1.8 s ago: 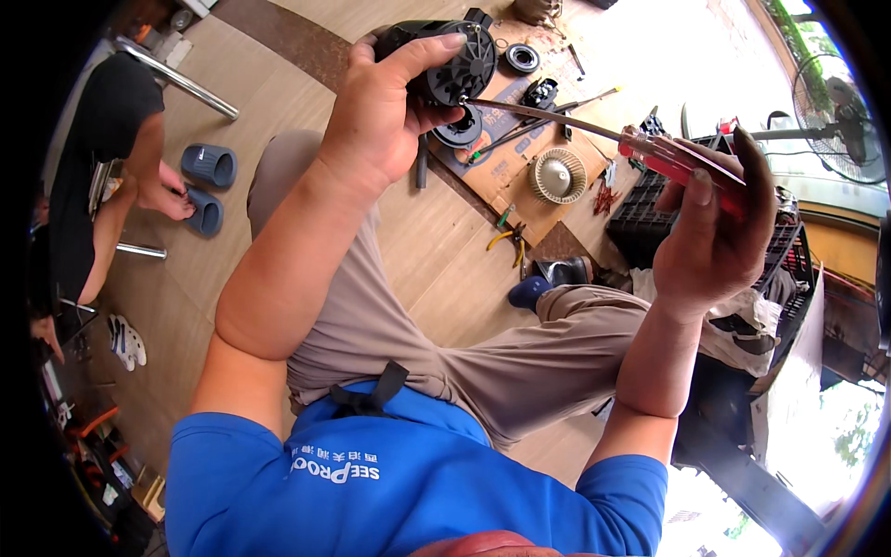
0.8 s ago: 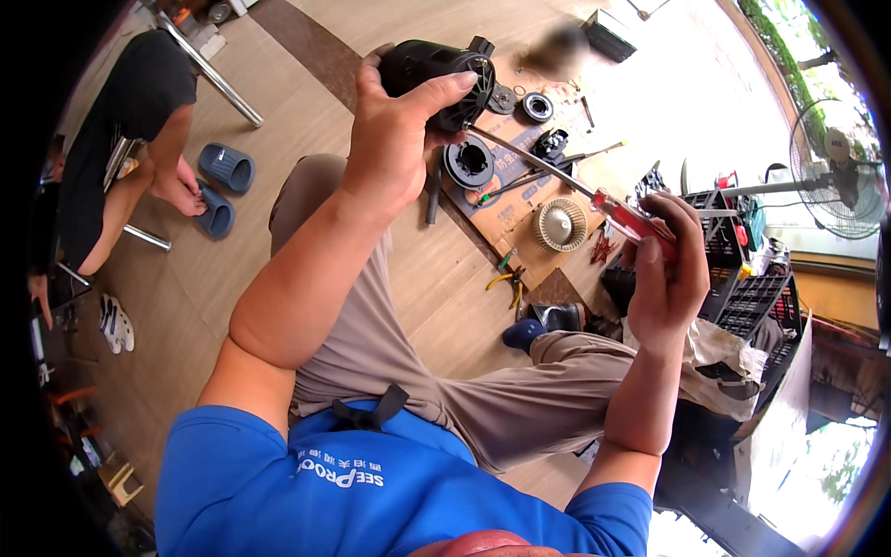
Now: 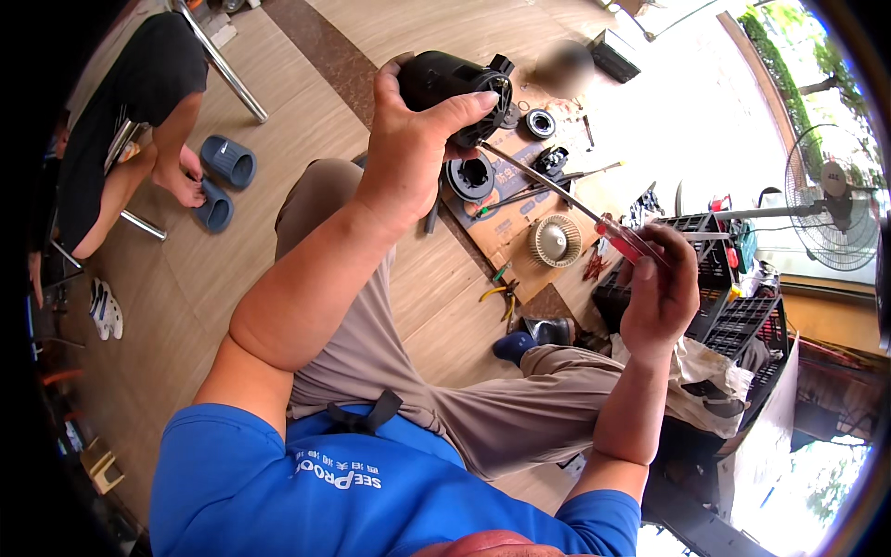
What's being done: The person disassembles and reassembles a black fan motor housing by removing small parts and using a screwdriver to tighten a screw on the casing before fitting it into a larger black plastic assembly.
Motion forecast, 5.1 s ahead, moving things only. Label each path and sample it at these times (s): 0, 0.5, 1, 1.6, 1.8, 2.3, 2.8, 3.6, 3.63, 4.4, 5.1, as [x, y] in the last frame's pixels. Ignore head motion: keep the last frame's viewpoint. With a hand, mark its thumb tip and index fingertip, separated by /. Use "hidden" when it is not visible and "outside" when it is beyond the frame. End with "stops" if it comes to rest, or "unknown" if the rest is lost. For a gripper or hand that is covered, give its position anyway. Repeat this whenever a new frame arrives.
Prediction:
black cylindrical fan motor: [454, 92] [458, 96] [466, 101] [470, 106] [472, 107] [470, 106] [470, 108] [464, 103] stops
left hand: [489, 98]/[430, 66] [487, 97]/[434, 71] [492, 103]/[442, 76] [498, 108]/[449, 82] [499, 109]/[451, 82] [493, 105]/[450, 82] [500, 107]/[451, 85] [493, 104]/[442, 77] stops
right hand: [637, 258]/[652, 231] [640, 258]/[658, 231] [639, 262]/[669, 230] [640, 262]/[664, 233] [645, 264]/[666, 241] [638, 263]/[663, 237] [647, 256]/[672, 224] [632, 266]/[664, 230] [632, 266]/[663, 230] [647, 264]/[669, 231] [638, 256]/[657, 237]

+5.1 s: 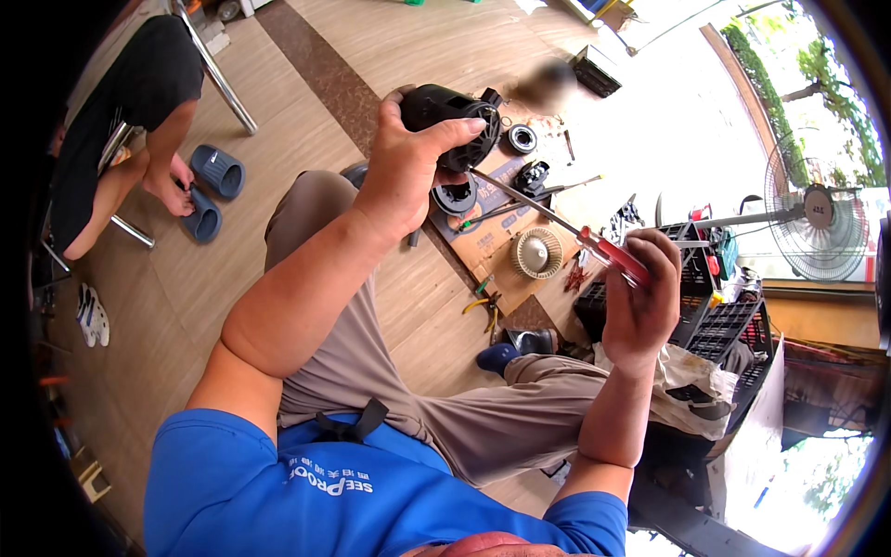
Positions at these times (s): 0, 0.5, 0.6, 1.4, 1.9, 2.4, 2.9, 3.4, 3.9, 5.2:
black cylindrical fan motor: [450, 121] [453, 123] [456, 127] [462, 127] [469, 132] [465, 130] [455, 113] [449, 103] [451, 107] [456, 110]
red-handled screwdriver: [582, 235] [584, 237] [588, 240] [631, 227] [620, 227] [620, 230] [607, 222] stops
left hand: [479, 125]/[431, 99] [481, 127]/[432, 99] [484, 129]/[434, 101] [485, 132]/[444, 100] [494, 141]/[448, 103] [497, 147]/[444, 98] [492, 148]/[435, 82] [484, 145]/[425, 64] [488, 149]/[425, 65] [493, 149]/[432, 73]
right hand: [615, 263]/[633, 243] [619, 265]/[637, 241] [621, 266]/[642, 243] [660, 274]/[682, 261] [644, 276]/[670, 263] [642, 273]/[664, 265] [640, 260]/[643, 242] [632, 256]/[630, 246] [636, 266]/[648, 251] [639, 254]/[636, 239]

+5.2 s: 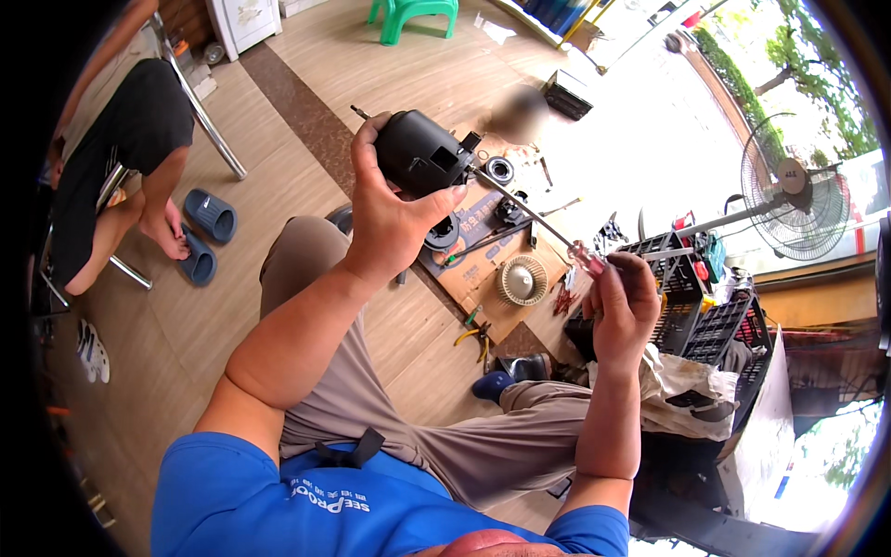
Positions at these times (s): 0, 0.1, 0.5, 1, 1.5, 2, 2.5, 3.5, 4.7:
black cylindrical fan motor: [422, 153] [423, 153] [422, 153] [433, 154] [420, 151] [406, 148] [394, 140] [381, 135] [409, 151]
red-handled screwdriver: [569, 246] [565, 248] [567, 246] [580, 250] [550, 259] [539, 262] [538, 258] [533, 252] [547, 255]
left hand: [457, 187]/[398, 120] [459, 187]/[400, 120] [461, 189]/[402, 121] [435, 165]/[406, 124] [419, 143]/[390, 118] [421, 143]/[382, 113] [412, 145]/[369, 104] [405, 147]/[355, 98] [419, 150]/[389, 116]
right hand: [609, 269]/[604, 254] [608, 266]/[600, 255] [604, 266]/[601, 254] [601, 281]/[618, 265] [572, 294]/[589, 283] [562, 295]/[575, 278] [562, 287]/[565, 274] [554, 285]/[566, 260] [575, 288]/[593, 270]

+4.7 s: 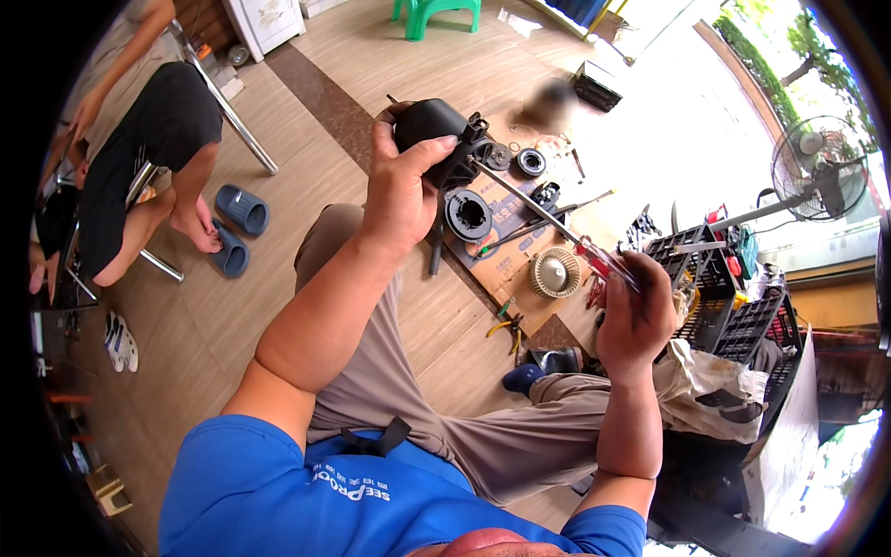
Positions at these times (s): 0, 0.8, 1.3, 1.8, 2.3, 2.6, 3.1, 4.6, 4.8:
black cylindrical fan motor: [437, 139] [427, 141] [436, 151] [434, 149] [430, 149] [431, 153] [436, 160] [448, 193] hidden
red-handled screwdriver: [578, 242] [569, 245] [568, 241] [569, 243] [565, 242] [565, 242] [565, 245] [585, 243] [604, 248]
left hand: [446, 138]/[415, 106] [436, 135]/[404, 110] [438, 136]/[412, 115] [446, 143]/[410, 115] [443, 142]/[409, 117] [439, 141]/[409, 118] [444, 146]/[417, 125] [447, 142]/[462, 138] [440, 134]/[459, 135]
right hand: [606, 276]/[623, 258] [587, 284]/[604, 260] [589, 280]/[609, 254] [599, 278]/[617, 255] [596, 280]/[617, 254] [592, 284]/[617, 249] [597, 279]/[621, 253] [615, 268]/[639, 238] [619, 269]/[648, 244]

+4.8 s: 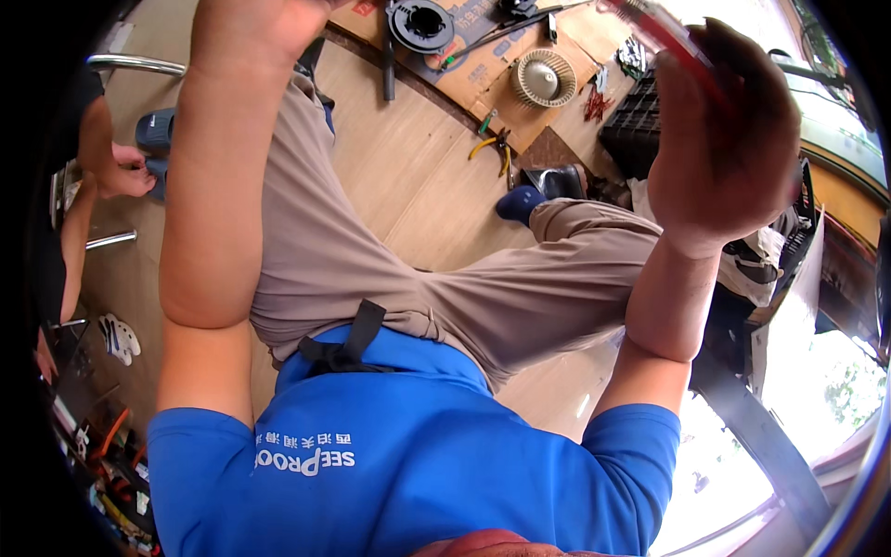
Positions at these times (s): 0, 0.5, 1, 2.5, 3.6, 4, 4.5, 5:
red-handled screwdriver: [651, 25] [648, 29] [652, 25] [585, 17] [535, 41] [528, 26] [507, 58] [464, 87]
right hand: [680, 63]/[733, 37] [679, 65]/[724, 30] [673, 62]/[729, 30] [614, 40]/[640, 8] [593, 62]/[543, 55] [549, 100]/[541, 64] [573, 129]/[518, 115] [509, 153]/[516, 147]

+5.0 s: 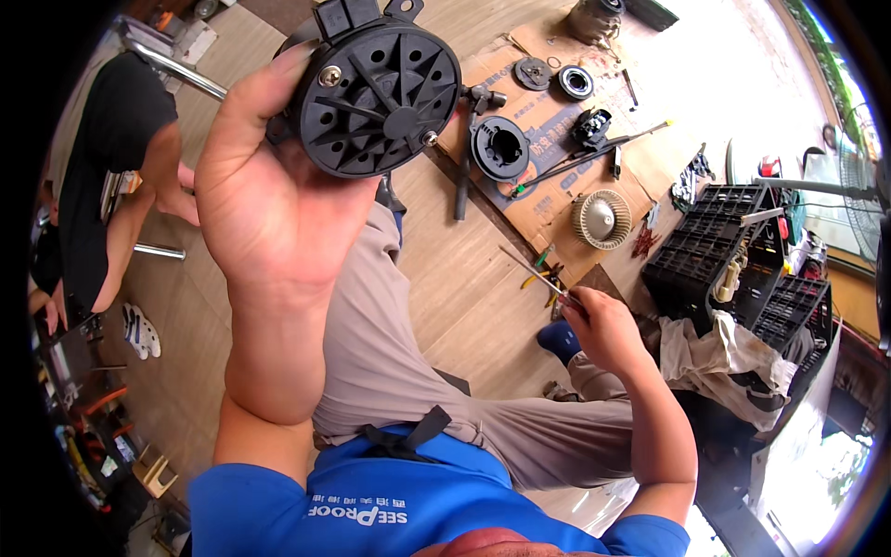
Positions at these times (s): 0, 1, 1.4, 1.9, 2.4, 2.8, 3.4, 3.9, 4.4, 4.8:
black cylindrical fan motor: [373, 95] [414, 87] [436, 101] [464, 114] [459, 126] [450, 121] [466, 130] [560, 179] [512, 149] [545, 212]
red-handled screwdriver: [551, 285] [497, 281] stops
round black plastic housing: [500, 148] [500, 148] [500, 148] [500, 148] [504, 149] [501, 150] [531, 206] [622, 337] [621, 313] [605, 311]
left hand: [256, 70]/[303, 36] [362, 46]/[403, 37] [402, 53]/[433, 47] [437, 61]/[464, 60] [422, 73]/[462, 62] [425, 72]/[444, 62] [456, 98]/[442, 47] [562, 184]/[532, 67] [443, 76]/[495, 71] [557, 208]/[546, 113]
right hand: [566, 311]/[572, 302] [504, 291]/[503, 285] [479, 233]/[485, 242] [502, 174]/[488, 179] [498, 161]/[488, 163] [500, 167]/[499, 166] [539, 195]/[534, 190] [617, 282]/[606, 269] [615, 277]/[604, 269] [621, 254]/[587, 250]

